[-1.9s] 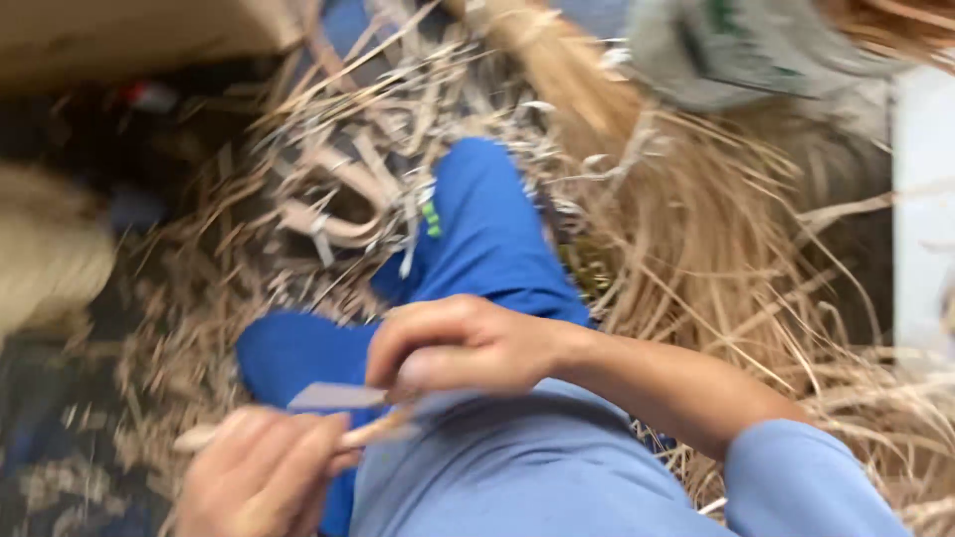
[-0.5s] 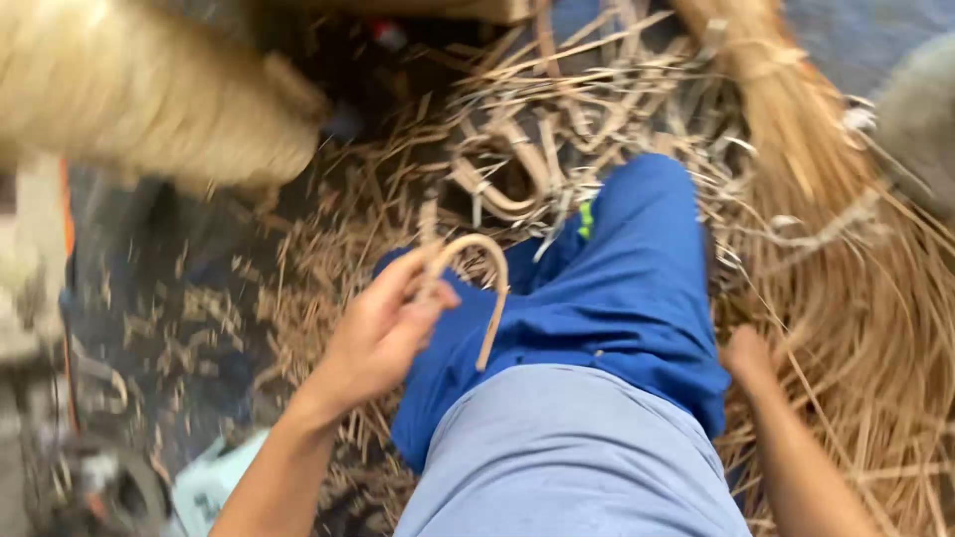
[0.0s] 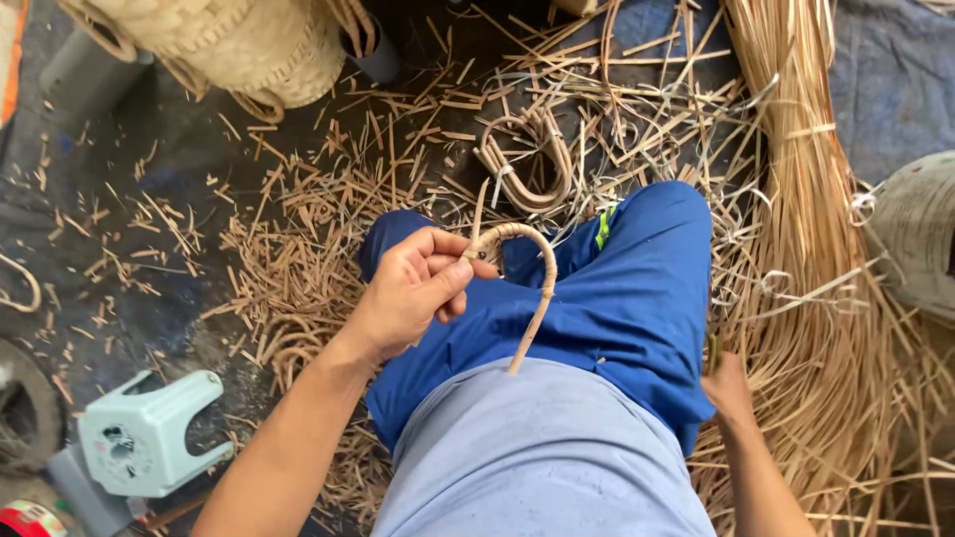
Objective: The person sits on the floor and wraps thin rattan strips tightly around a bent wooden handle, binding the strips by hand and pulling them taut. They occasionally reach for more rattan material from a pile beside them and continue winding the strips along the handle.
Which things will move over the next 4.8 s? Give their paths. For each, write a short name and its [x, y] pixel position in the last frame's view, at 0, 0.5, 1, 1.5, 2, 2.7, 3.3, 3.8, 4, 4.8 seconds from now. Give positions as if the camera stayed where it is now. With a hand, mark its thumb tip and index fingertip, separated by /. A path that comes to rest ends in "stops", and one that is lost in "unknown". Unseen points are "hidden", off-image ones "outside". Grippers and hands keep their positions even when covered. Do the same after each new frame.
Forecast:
wrapped U-shaped handle: [522, 233] [578, 256] [573, 290] [289, 275] [280, 354] [280, 354] [280, 354] [280, 354] [280, 354] hidden
scissors with yellow-green handles: [712, 346] [680, 317] [627, 318] [761, 321] hidden hidden hidden hidden hidden hidden
tied bundle of bent wooden handles: [525, 160] [525, 160] [525, 160] [525, 160] [525, 160] [524, 160] [479, 230] [475, 234] [479, 235] [463, 187]
left hand: [468, 265]/[475, 250] [529, 298]/[533, 285] [539, 337]/[542, 320] [261, 299]/[260, 291] [273, 348]/[261, 343] [336, 353]/[332, 345] [497, 259]/[502, 235] [485, 266]/[491, 240] [497, 261]/[506, 245] [486, 254]/[486, 228]
right hand: [694, 365]/[718, 359] [679, 341]/[704, 291] [643, 335]/[672, 313] [750, 342]/[793, 339] [775, 225]/[773, 225] [555, 203]/[551, 188] [535, 285]/[523, 253] [535, 276]/[527, 260] [547, 260]/[549, 248] [534, 286]/[538, 276]

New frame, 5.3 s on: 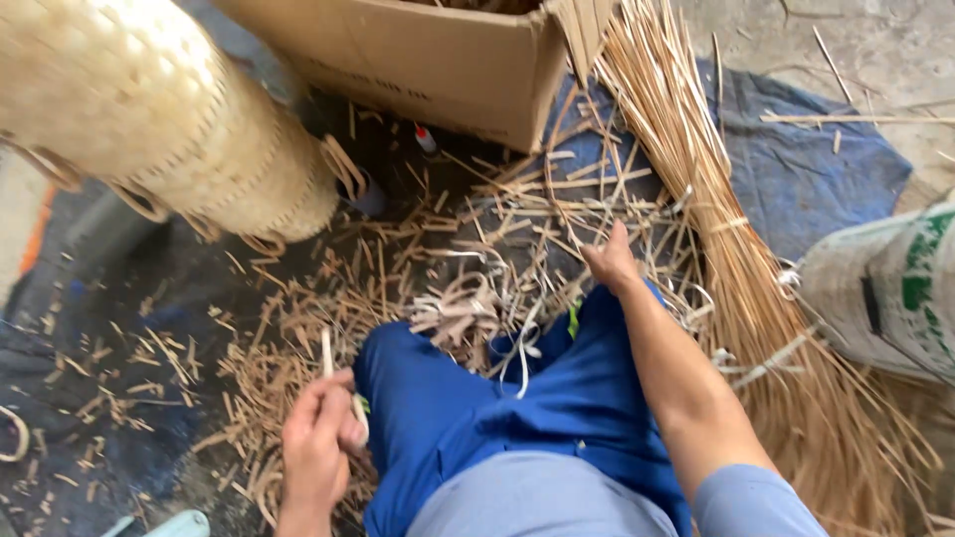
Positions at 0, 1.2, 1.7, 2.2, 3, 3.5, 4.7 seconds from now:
pale bent wooden handle: [340, 400] [468, 332] [432, 282] [385, 155] [881, 229] hidden [558, 318]
long thin rattan strip: [552, 179] [532, 426] [503, 393] [564, 279] [810, 312] [606, 333] [577, 375]
left hand: [335, 392]/[347, 376] [447, 297]/[495, 308] [440, 277]/[451, 283] [382, 140]/[384, 135] [888, 251]/[872, 264] [635, 387]/[638, 377] [549, 352]/[567, 350]
right hand: [583, 241]/[614, 214] [565, 380]/[562, 366] [605, 381]/[587, 368] [812, 469]/[809, 457] outside [627, 359]/[631, 333] [605, 394]/[589, 396]

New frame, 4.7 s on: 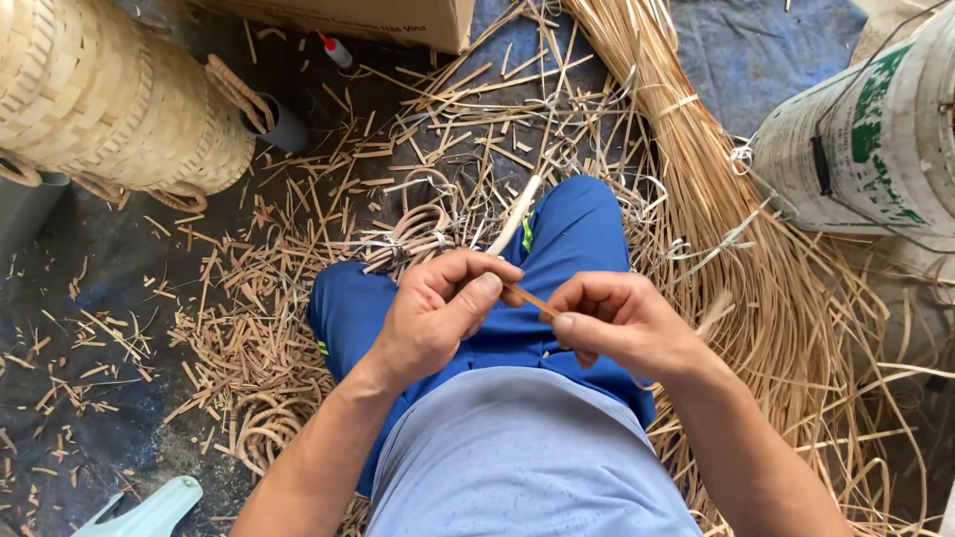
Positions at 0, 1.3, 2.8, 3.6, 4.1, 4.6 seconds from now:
pale bent wooden handle: [500, 246] [447, 248] [195, 279] [486, 283] [518, 345] [510, 353]
long thin rattan strip: [534, 301] [528, 296] [484, 297] [521, 329] [552, 319] [552, 355]
left hand: [494, 283]/[516, 278] [458, 294]/[468, 276] [165, 246]/[176, 254] [488, 332]/[495, 329] [516, 365]/[530, 352] [528, 382]/[532, 333]
right hand: [562, 316]/[550, 321] [578, 310]/[574, 296] [740, 350]/[746, 327] [546, 348]/[538, 324] [593, 330]/[585, 317] [575, 374]/[566, 354]

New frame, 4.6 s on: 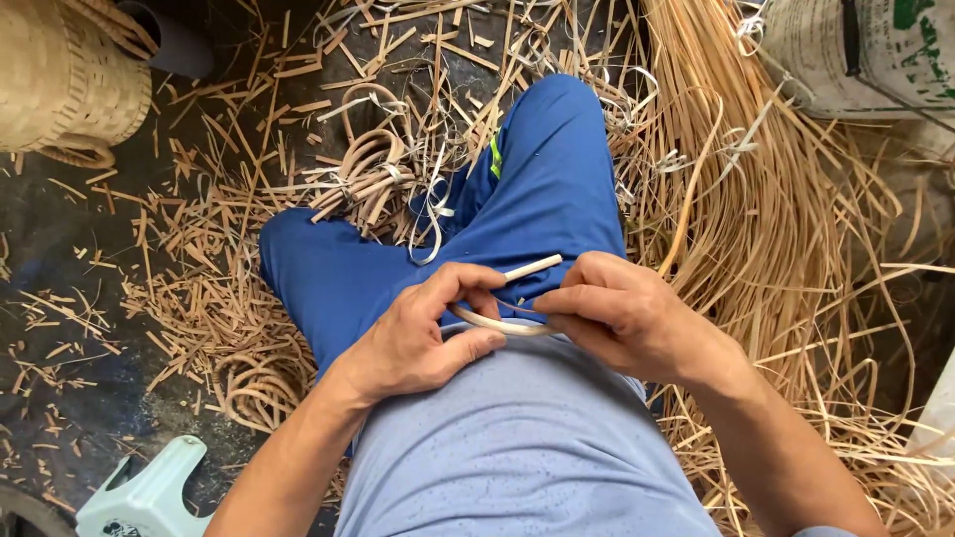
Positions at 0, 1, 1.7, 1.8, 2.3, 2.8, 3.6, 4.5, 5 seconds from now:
pale bent wooden handle: [477, 310] [488, 305] [503, 277] [508, 275] [512, 291] [511, 279] [494, 260] [509, 275] [516, 272]
long thin rattan strip: [525, 307] [521, 310] [572, 284] [565, 293] [561, 279] [544, 270] [523, 291] [577, 312] [620, 237]
left hand: [500, 340]/[502, 285] [504, 332]/[507, 313] [511, 292]/[506, 279] [513, 289]/[508, 275] [518, 306]/[518, 291] [518, 298]/[515, 283] [502, 268]/[500, 260] [513, 291]/[513, 278] [516, 285]/[513, 279]
right hand: [553, 325]/[541, 306] [559, 330]/[530, 310] [597, 304]/[592, 300] [588, 319]/[585, 317] [588, 281]/[568, 266] [566, 262]/[561, 262] [548, 320]/[532, 323] [511, 252]/[530, 260] [538, 242]/[548, 236]

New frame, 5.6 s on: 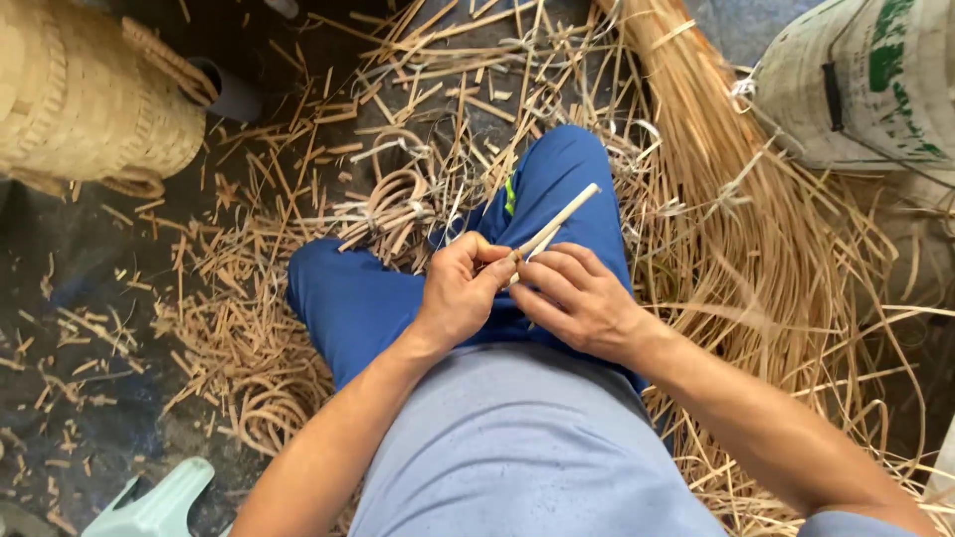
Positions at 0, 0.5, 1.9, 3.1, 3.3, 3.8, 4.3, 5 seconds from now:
pale bent wooden handle: [510, 263] [520, 276] [507, 252] [523, 275] [530, 276] [517, 250] [509, 244] [504, 274]
long thin rattan strip: [519, 265] [561, 273] [519, 267] [583, 280] [672, 216] [531, 202] [545, 297] [585, 310]
left hand: [509, 261]/[508, 262] [524, 289]/[517, 280] [503, 245]/[500, 243] [517, 281]/[516, 274] [522, 280]/[529, 264] [513, 256]/[513, 254] [508, 249]/[507, 244] [524, 283]/[515, 283]
right hand: [531, 308]/[516, 286] [521, 253]/[531, 246] [533, 303]/[533, 255] [513, 244]/[549, 262] [521, 252]/[551, 262] [772, 122]/[766, 127] [583, 348]/[573, 337] [520, 276]/[525, 264]

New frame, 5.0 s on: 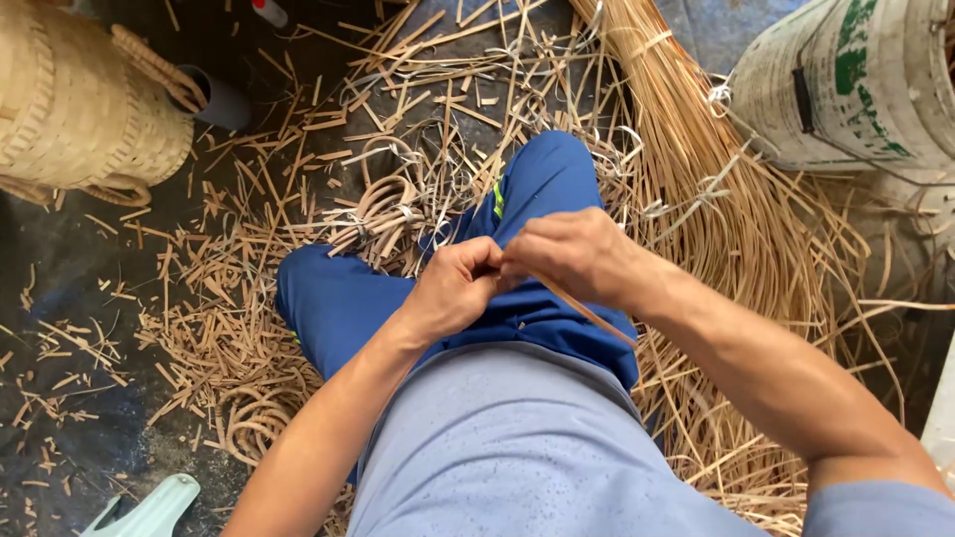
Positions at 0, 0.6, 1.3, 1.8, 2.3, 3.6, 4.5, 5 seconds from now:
pale bent wooden handle: [500, 272] [515, 276] [513, 246] [510, 243] [523, 261] [517, 240] [530, 258] [518, 246]
long thin rattan strip: [579, 306] [532, 177] [528, 231] [543, 336] [589, 357] [524, 254] [545, 245] [517, 231]
left hand: [519, 280]/[510, 280] [513, 279]/[509, 279] [508, 246]/[511, 245] [504, 241]/[513, 235] [519, 260]/[529, 255] [514, 236]/[522, 232] [533, 267]/[535, 259] [513, 249]/[515, 250]
right hand: [516, 270]/[520, 259] [503, 247]/[519, 255] [566, 252]/[567, 250] [684, 415]/[650, 433] [540, 284]/[529, 272] [560, 253]/[550, 248] [541, 232]/[542, 232] [547, 240]/[562, 221]

